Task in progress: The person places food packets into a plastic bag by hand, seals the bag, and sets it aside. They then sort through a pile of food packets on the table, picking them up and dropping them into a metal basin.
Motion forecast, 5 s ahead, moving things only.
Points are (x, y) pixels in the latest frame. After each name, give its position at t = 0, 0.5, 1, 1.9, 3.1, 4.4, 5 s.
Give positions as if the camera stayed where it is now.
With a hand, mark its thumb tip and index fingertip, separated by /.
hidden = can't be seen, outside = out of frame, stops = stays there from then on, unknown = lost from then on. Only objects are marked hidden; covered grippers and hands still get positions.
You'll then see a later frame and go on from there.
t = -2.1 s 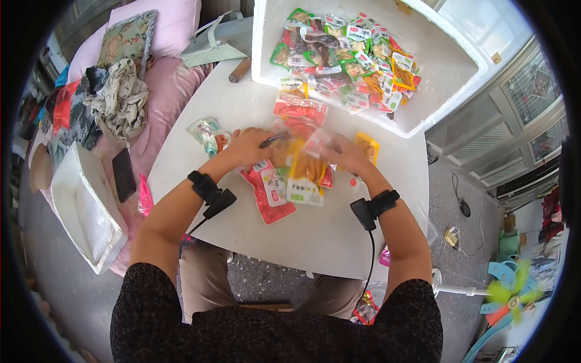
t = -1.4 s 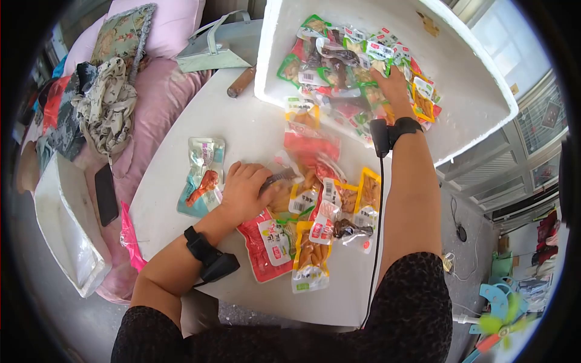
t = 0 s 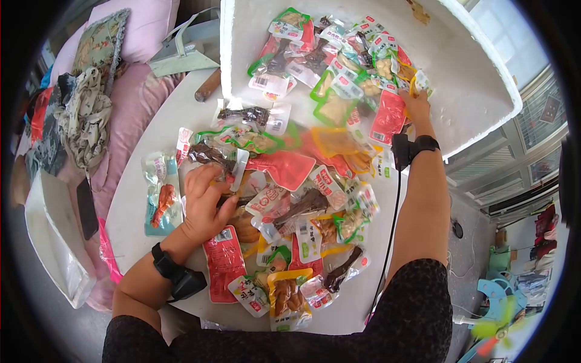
large white foam box: (365, 68) (365, 68) (365, 68) (368, 72) (365, 104) (365, 81) (365, 81)
red food packet: (224, 263) (224, 263) (224, 263) (224, 263) (224, 263) (202, 283) (220, 258)
yellow food packet with white label: (290, 299) (290, 299) (290, 299) (290, 299) (290, 299) (312, 309) (312, 293)
clear packet of dark meat: (336, 277) (336, 277) (336, 277) (336, 277) (336, 277) (348, 294) (340, 283)
left hand: (232, 199)/(226, 187) (232, 197)/(229, 188) (230, 199)/(229, 188) (230, 40)/(200, 19) (205, 69)/(188, 63) (275, 327)/(275, 306) (243, 301)/(226, 275)
right hand: (401, 91)/(420, 92) (357, 125)/(358, 108) (390, 95)/(403, 96) (457, 140)/(460, 147) (445, 169)/(449, 170) (318, 330)/(337, 313) (337, 299)/(347, 279)

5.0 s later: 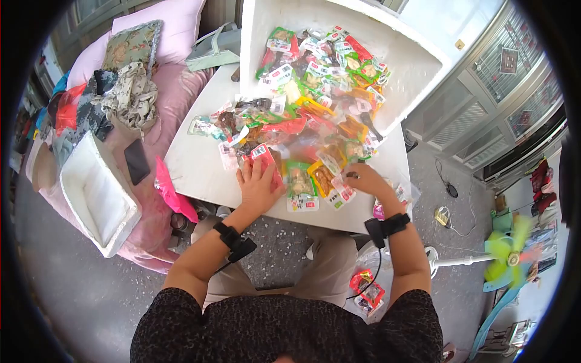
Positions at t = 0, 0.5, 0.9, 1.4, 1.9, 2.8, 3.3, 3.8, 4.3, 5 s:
left hand: (283, 188)/(272, 165) (286, 184)/(277, 165) (286, 185)/(278, 165) (284, 183)/(278, 166) (282, 184)/(276, 168) (281, 183)/(277, 169) (281, 182)/(279, 168) (270, 217)/(265, 203) (228, 239)/(221, 226) (116, 218)/(109, 212)
right hand: (347, 180)/(350, 169) (339, 77)/(353, 72) (321, 79)/(335, 74) (287, 106)/(288, 94) (331, 81)/(340, 79) (316, 90)/(326, 86) (342, 119)/(348, 115) (306, 216)/(308, 207) (300, 232)/(303, 225) (317, 251)/(319, 246)

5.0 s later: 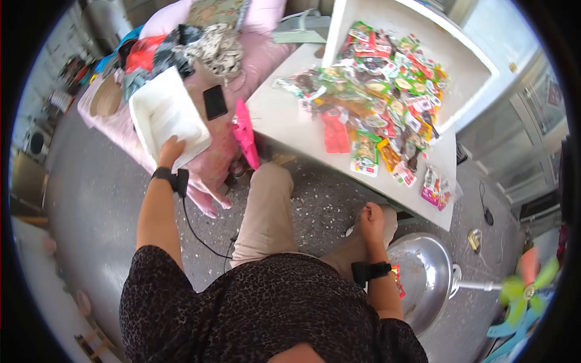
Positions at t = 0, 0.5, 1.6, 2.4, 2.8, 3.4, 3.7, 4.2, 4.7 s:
clear plastic bag: hidden hidden (291, 197) (294, 219) (293, 208) (299, 202) (298, 202) (299, 206) (308, 205)
clear plastic bag: hidden hidden (288, 195) (288, 208) (238, 157) (165, 126) (169, 131) stops
left hand: (182, 142)/(176, 137) (163, 120)/(162, 125) (322, 213)/(317, 214) (309, 206)/(313, 199) (200, 132)/(205, 126) (139, 104)/(138, 101) (174, 138)/(173, 137) (266, 186)/(263, 188) (277, 190)/(274, 188)
right hand: (366, 209)/(368, 205) (362, 210)/(365, 205) (325, 199)/(319, 202) (316, 209)/(316, 207) (325, 211)/(325, 211) (330, 210)/(330, 208) (328, 210)/(328, 208) (328, 208)/(327, 208) (335, 208)/(334, 208)

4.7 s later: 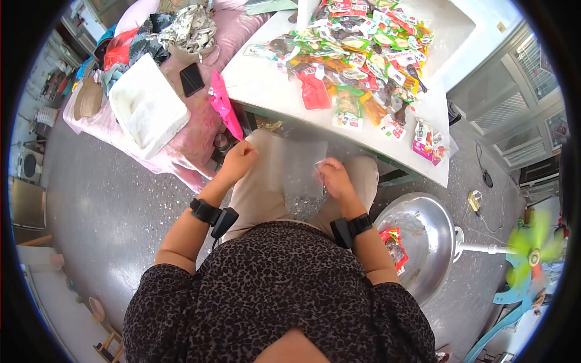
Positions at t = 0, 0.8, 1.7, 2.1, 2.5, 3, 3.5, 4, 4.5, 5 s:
clear plastic bag: (290, 165) (296, 147) (274, 155) (269, 153) (269, 154) (268, 151) (268, 151) (278, 155) (258, 124) (260, 132)
left hand: (256, 153)/(253, 151) (285, 143)/(291, 144) (261, 157)/(256, 148) (296, 170)/(291, 164) (293, 168)/(290, 165) (289, 161)/(290, 163) (296, 163)/(295, 155) (288, 149)/(287, 148) (264, 119)/(262, 119) (271, 140)/(268, 139)
right hand: (320, 166)/(319, 166) (332, 139)/(329, 135) (294, 156)/(293, 159) (296, 158)/(295, 160) (296, 157)/(294, 158) (298, 156)/(295, 153) (301, 152)/(301, 148) (303, 150)/(301, 145) (297, 112)/(301, 101) (299, 122)/(305, 105)

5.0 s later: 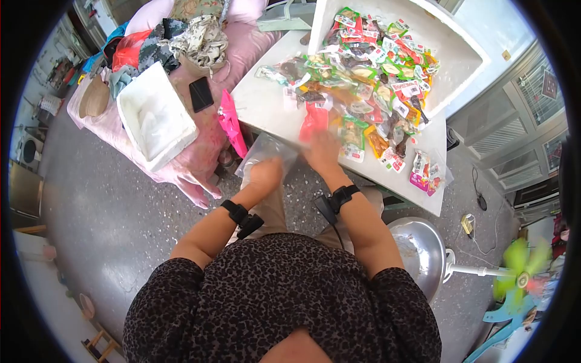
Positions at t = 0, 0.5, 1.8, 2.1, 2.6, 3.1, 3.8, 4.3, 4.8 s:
clear plastic bag: (268, 159) (264, 160) (272, 186) (273, 181) (284, 140) (267, 123) (275, 136) (277, 138) (289, 123)
red food packet: (315, 121) (314, 124) (308, 189) (298, 168) (314, 126) (330, 147) (328, 146) (323, 147) (298, 120)
left hand: (277, 167)/(274, 166) (273, 166)/(270, 166) (293, 183)/(294, 184) (285, 156)/(288, 159) (289, 121)/(289, 121) (299, 123)/(296, 124) (305, 131)/(301, 133) (312, 135)/(310, 136) (318, 134)/(318, 134)
right hand: (305, 151)/(313, 136) (308, 146)/(308, 141) (300, 172)/(301, 165) (318, 167)/(305, 159) (334, 141)/(331, 129) (351, 152)/(351, 148) (346, 141)/(345, 139) (342, 140)/(341, 137) (316, 139)/(318, 135)

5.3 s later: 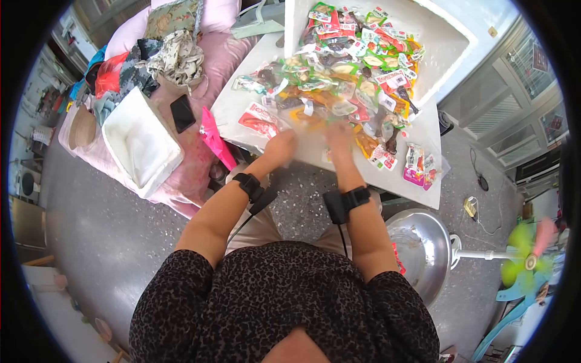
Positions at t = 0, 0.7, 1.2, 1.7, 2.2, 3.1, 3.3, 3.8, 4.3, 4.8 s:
red food packet: hidden hidden (354, 109) (354, 109) (355, 106) (361, 139) (353, 138) (326, 152) (329, 145) (319, 152)
yellow food packet: hidden (343, 118) (402, 133) stops
right hand: (332, 123)/(333, 124) (353, 138)/(354, 125) (409, 147)/(406, 142) (375, 129)/(372, 127) (363, 121)/(362, 113) (380, 154)/(381, 148) (375, 151)/(374, 144) (348, 154)/(345, 146) (352, 156)/(351, 150) (343, 170)/(340, 163)

